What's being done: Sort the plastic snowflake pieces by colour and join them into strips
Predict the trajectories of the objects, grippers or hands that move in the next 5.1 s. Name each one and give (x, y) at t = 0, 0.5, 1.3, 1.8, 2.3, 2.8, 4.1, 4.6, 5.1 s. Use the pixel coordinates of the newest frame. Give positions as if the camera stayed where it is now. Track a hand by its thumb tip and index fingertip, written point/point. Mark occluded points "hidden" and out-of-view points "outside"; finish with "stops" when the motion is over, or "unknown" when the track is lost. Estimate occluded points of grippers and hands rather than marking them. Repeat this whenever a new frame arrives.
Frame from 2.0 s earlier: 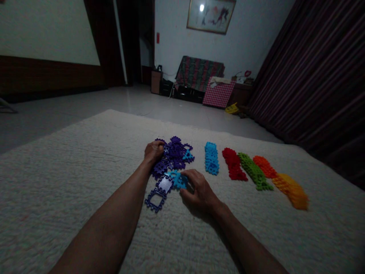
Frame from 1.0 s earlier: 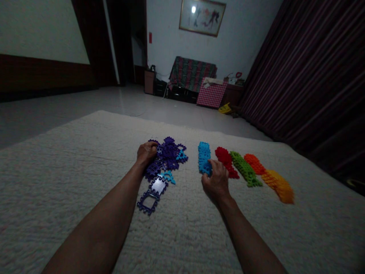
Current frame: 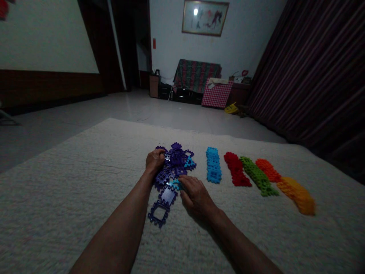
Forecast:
light blue triangle piece: (176, 183) (173, 185) (188, 181) (212, 178) stops
light blue triangle piece: (189, 162) (189, 162) (189, 162) (189, 162) (189, 162) (189, 162) (219, 185) (222, 186) (218, 179)
right hand: (183, 192)/(176, 181) (184, 196)/(174, 184) (195, 190)/(187, 175) (219, 185)/(211, 171) (218, 185)/(212, 171) (213, 181)/(209, 170) (219, 189)/(213, 179) (223, 189)/(219, 178) (214, 174)/(212, 167)

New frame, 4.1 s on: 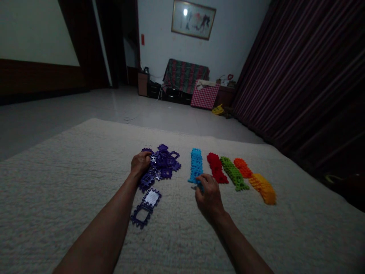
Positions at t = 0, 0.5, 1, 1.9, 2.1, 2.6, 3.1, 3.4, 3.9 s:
purple solid square piece: (163, 148) (163, 148) (163, 148) (163, 148) (163, 148) (165, 147) (163, 148) (151, 150) (151, 150)
left hand: (148, 156)/(151, 154) (148, 156)/(151, 154) (146, 156)/(150, 154) (148, 157)/(151, 156) (150, 151)/(152, 150) (168, 150)/(164, 144) (159, 149)/(163, 147) (165, 158)/(167, 156) (162, 150)/(164, 151)
right hand: (200, 187)/(195, 178) (203, 187)/(200, 177) (196, 173)/(194, 167) (198, 172)/(195, 169) (198, 172)/(196, 170) (198, 171)/(196, 170) (199, 171)/(196, 169) (198, 171)/(195, 169) (182, 182)/(177, 181)

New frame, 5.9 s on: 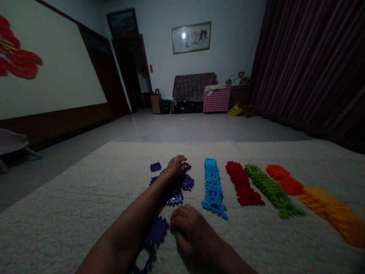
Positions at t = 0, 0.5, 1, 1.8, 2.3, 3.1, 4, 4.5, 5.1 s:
purple square frame piece: hidden hidden hidden hidden (172, 175) (176, 173) (180, 161) (191, 161) (191, 163)
left hand: (184, 165)/(188, 161) (184, 168)/(188, 169) (190, 167)/(194, 168) (190, 179)/(191, 171) (167, 172)/(174, 170) (174, 174)/(176, 165) (178, 165)/(180, 155) (188, 165)/(191, 156) (183, 165)/(187, 158)

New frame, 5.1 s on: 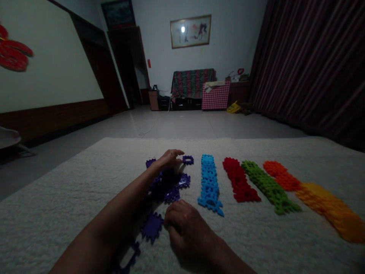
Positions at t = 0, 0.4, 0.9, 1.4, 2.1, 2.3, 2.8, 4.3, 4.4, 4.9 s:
purple square window piece: hidden hidden hidden (168, 169) (166, 168) (166, 167) (174, 156) (188, 158) stops
left hand: (180, 161)/(184, 154) (181, 182)/(184, 170) (183, 179)/(189, 167) (162, 169)/(166, 163) (159, 172)/(168, 164) (158, 171)/(167, 163) (171, 164)/(176, 153) (186, 165)/(190, 153) (185, 163)/(188, 150) (152, 164)/(156, 159)

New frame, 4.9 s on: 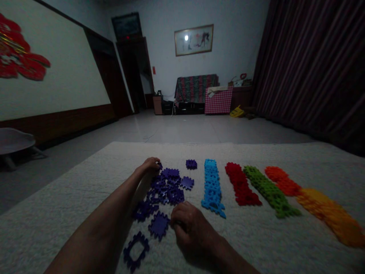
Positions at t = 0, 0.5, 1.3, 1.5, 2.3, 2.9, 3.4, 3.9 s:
purple solid square piece: (159, 165) (158, 167) (158, 165) (165, 170) hidden hidden hidden hidden
left hand: (158, 168)/(161, 163) (157, 167)/(160, 165) (155, 165)/(160, 160) (161, 167)/(167, 164) (164, 181)/(169, 173) (165, 185)/(171, 175) (165, 182)/(168, 181) (167, 177)/(170, 174)

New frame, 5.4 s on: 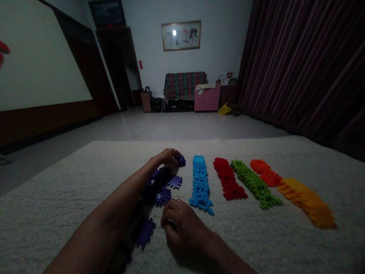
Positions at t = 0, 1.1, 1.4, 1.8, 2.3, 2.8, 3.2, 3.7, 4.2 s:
left hand: (176, 163)/(182, 158) (176, 167)/(181, 157) (177, 167)/(182, 154) (177, 165)/(182, 152) (168, 164)/(173, 154) (153, 178)/(161, 170) (159, 172)/(164, 164) (177, 189)/(177, 177) (162, 194)/(164, 181)
right hand: (171, 228)/(164, 230) (171, 226)/(164, 230) (171, 226)/(164, 230) (171, 226)/(164, 230) (172, 224)/(164, 229) (176, 240)/(165, 242) (180, 240)/(169, 244) stops

